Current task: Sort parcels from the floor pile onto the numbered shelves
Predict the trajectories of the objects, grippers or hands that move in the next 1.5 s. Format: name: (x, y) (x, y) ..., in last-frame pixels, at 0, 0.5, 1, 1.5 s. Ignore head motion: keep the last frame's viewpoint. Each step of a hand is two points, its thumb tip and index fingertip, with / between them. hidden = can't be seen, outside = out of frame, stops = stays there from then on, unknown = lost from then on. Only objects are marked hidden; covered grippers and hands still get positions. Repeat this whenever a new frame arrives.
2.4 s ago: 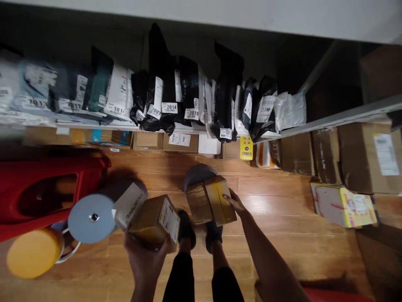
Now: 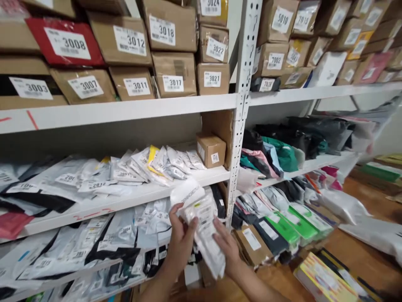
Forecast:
bunch of white plastic mailers: (201, 222) (217, 139) (198, 144) (196, 148)
left hand: (190, 218)/(181, 208) (190, 147)/(192, 143) (203, 153)/(201, 153) (193, 154)/(192, 145)
right hand: (208, 249)/(205, 234) (226, 154)/(228, 144) (201, 155)/(200, 141) (193, 163)/(202, 149)

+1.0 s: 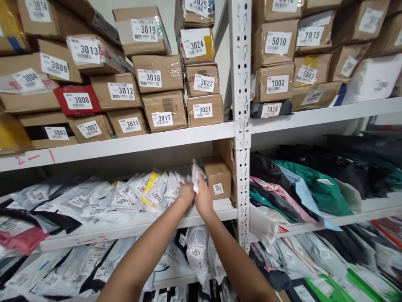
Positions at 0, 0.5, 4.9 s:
left hand: (202, 188)/(200, 187) (185, 191)/(186, 179) unknown
right hand: (197, 191)/(198, 174) (188, 199)/(202, 182) unknown

